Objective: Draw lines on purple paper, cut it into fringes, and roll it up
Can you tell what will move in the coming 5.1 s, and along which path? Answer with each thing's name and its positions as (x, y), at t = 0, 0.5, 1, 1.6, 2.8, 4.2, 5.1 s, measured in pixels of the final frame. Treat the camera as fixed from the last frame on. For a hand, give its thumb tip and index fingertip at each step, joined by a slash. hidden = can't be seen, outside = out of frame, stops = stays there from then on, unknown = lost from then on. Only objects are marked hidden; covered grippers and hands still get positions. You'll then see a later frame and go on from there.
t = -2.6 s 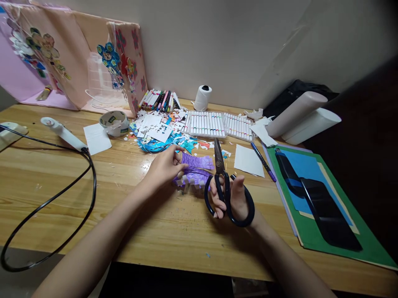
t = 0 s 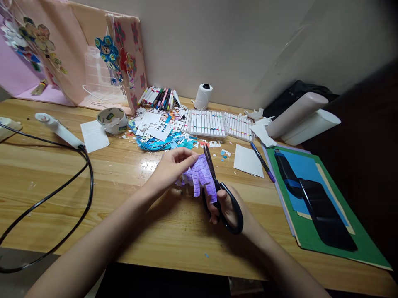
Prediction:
black scissors: (216, 187) (252, 169) (261, 167) (258, 166) (252, 166) (217, 194) (219, 193)
large purple fringed paper: (201, 175) (228, 173) (238, 166) (235, 167) (231, 169) (192, 171) (203, 182)
short purple fringed paper: (186, 180) (186, 180) (198, 182) (198, 185) (195, 180) stops
forked purple paper strips: (172, 176) (172, 176) (172, 176) (172, 176) (169, 170) (163, 155) (163, 155)
left hand: (200, 156)/(197, 160) (194, 150)/(197, 157) (199, 174)/(198, 171) (200, 177)/(202, 174) (160, 152)/(163, 154) (191, 147)/(185, 156) (205, 159)/(198, 171)
right hand: (220, 191)/(208, 204) (226, 170)/(229, 185) (240, 165)/(242, 184) (235, 165)/(239, 184) (231, 165)/(235, 185) (235, 201)/(202, 212) (221, 198)/(207, 209)

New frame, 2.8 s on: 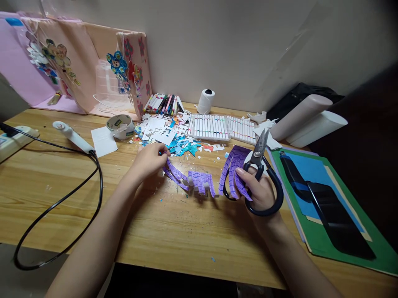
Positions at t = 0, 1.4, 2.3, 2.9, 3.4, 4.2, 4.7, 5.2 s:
black scissors: (256, 168) (222, 196) (224, 195) (221, 197) (221, 197) (220, 195) (218, 199) (220, 196)
large purple fringed paper: (235, 171) (197, 173) (208, 184) (199, 178) (202, 182) (199, 176) (204, 180) (211, 173)
forked purple paper strips: (175, 173) (169, 158) stops
left hand: (165, 155)/(168, 158) (196, 150)/(190, 159) (209, 162)/(203, 174) (195, 152)/(184, 168) (203, 156)/(190, 174) (199, 153)/(185, 167) (205, 156)/(196, 177) (208, 165)/(203, 179)
right hand: (235, 168)/(240, 187) (241, 202)/(208, 214) (226, 200)/(212, 211) (239, 204)/(210, 215) (239, 203)/(207, 213) (238, 206)/(209, 213) (235, 203)/(204, 215) (229, 200)/(211, 207)

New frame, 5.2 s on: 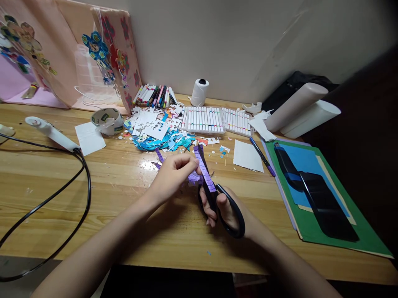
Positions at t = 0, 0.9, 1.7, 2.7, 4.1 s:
black scissors: (213, 192) (214, 187) (241, 166) (254, 157) (253, 158)
large purple fringed paper: (204, 169) (203, 174) (223, 171) hidden hidden
forked purple paper strips: (159, 160) (159, 160) (159, 160) (159, 160) (159, 171)
left hand: (201, 160)/(196, 175) (203, 163)/(195, 175) (224, 151)/(221, 166) (175, 152)/(182, 152) (153, 170)/(155, 172)
right hand: (223, 197)/(205, 204) (215, 191)/(206, 200) (219, 171)/(220, 177) (257, 150)/(259, 151) (184, 150)/(188, 146)

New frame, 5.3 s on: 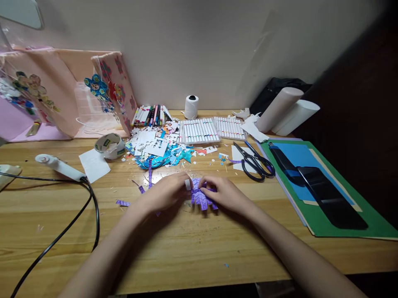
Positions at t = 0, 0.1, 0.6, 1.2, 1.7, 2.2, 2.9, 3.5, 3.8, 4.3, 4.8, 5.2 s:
left hand: (188, 191)/(190, 191) (188, 187)/(188, 190) (188, 176)/(191, 178) (185, 171)/(189, 169) (191, 182)/(191, 178) (188, 183)/(188, 187) (191, 184)/(193, 186) (192, 179)/(190, 185) (192, 179)/(190, 185) (191, 180)/(189, 188) unknown
right hand: (203, 190)/(199, 191) (202, 190)/(199, 190) (198, 189)/(194, 190) (194, 186)/(192, 185) (195, 181)/(193, 183) (197, 182)/(195, 183) (209, 170)/(196, 176) (197, 202)/(193, 180) (197, 205)/(193, 181) (196, 189)/(196, 183) (200, 175)/(195, 170) (204, 176)/(196, 174)

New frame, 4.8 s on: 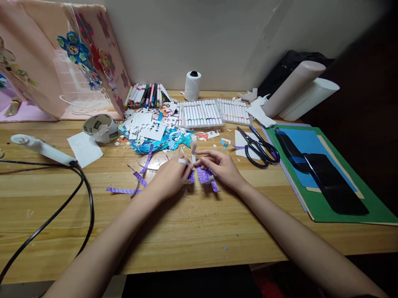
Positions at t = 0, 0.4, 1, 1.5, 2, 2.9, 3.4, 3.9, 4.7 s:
right hand: (200, 160)/(195, 155) (204, 162)/(195, 159) (202, 169)/(197, 170) (200, 169)/(198, 170) (205, 160)/(204, 165) (204, 173)/(199, 167) (204, 165)/(203, 166) (203, 162)/(204, 164) (203, 165)/(201, 164)

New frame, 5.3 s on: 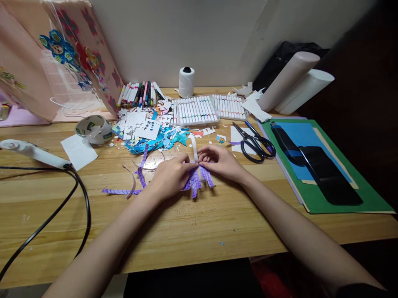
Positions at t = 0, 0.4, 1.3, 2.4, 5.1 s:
left hand: (187, 170)/(198, 167) (188, 168)/(193, 167) (193, 168)/(192, 169) stops
right hand: (199, 163)/(196, 153) (204, 166)/(198, 169) (309, 172)/(337, 162) (312, 170)/(342, 158) (362, 188)/(338, 174)

